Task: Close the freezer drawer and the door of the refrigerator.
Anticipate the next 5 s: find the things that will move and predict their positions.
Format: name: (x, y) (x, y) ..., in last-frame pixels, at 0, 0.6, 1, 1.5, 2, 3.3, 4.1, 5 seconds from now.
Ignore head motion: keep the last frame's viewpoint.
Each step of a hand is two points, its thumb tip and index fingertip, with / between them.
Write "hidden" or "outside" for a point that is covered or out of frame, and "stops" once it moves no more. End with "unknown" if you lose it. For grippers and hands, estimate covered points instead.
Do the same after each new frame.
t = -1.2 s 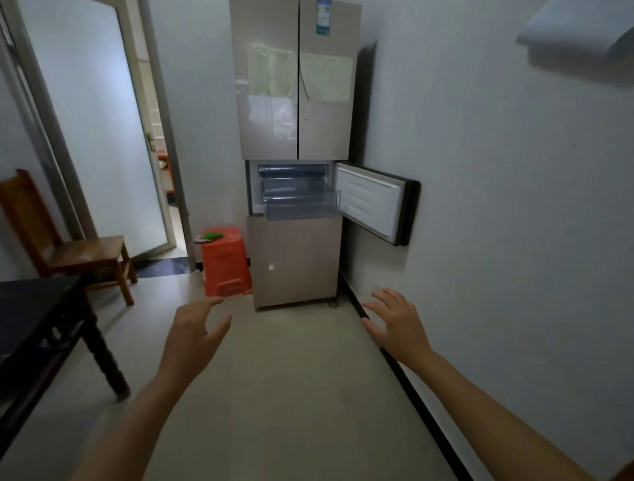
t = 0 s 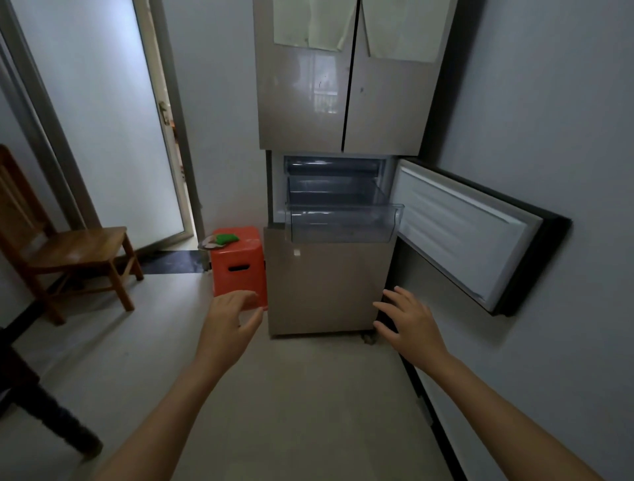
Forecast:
clear plastic freezer drawer: (340, 214) (340, 214) (340, 214) (340, 214) (342, 214) (336, 201) (333, 193) (327, 194)
left hand: (258, 312)/(253, 297) (290, 244)/(286, 241) (312, 232)/(309, 227) (323, 238)/(316, 219) (317, 233)/(311, 203) (313, 221)/(310, 193) (312, 201)/(305, 182) (325, 196)/(322, 183)
right hand: (376, 322)/(377, 309) (372, 257)/(376, 257) (384, 246)/(385, 237) (372, 228)/(371, 213) (371, 235)/(366, 204) (363, 220)/(362, 203) (353, 194)/(354, 182) (377, 206)/(377, 190)

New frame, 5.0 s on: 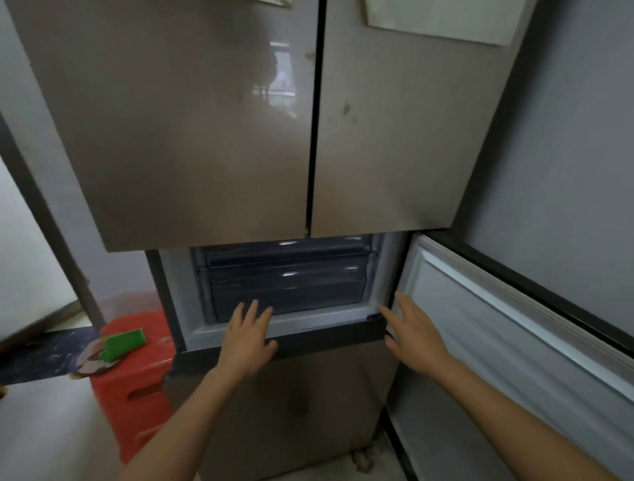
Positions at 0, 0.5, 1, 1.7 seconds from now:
freezer door with white lining: (520, 362) (520, 362) (472, 359) (354, 376)
left hand: (276, 335)/(268, 298) (428, 352)/(419, 304) outside outside
right hand: (387, 344)/(383, 306) (622, 443)/(616, 384) outside outside

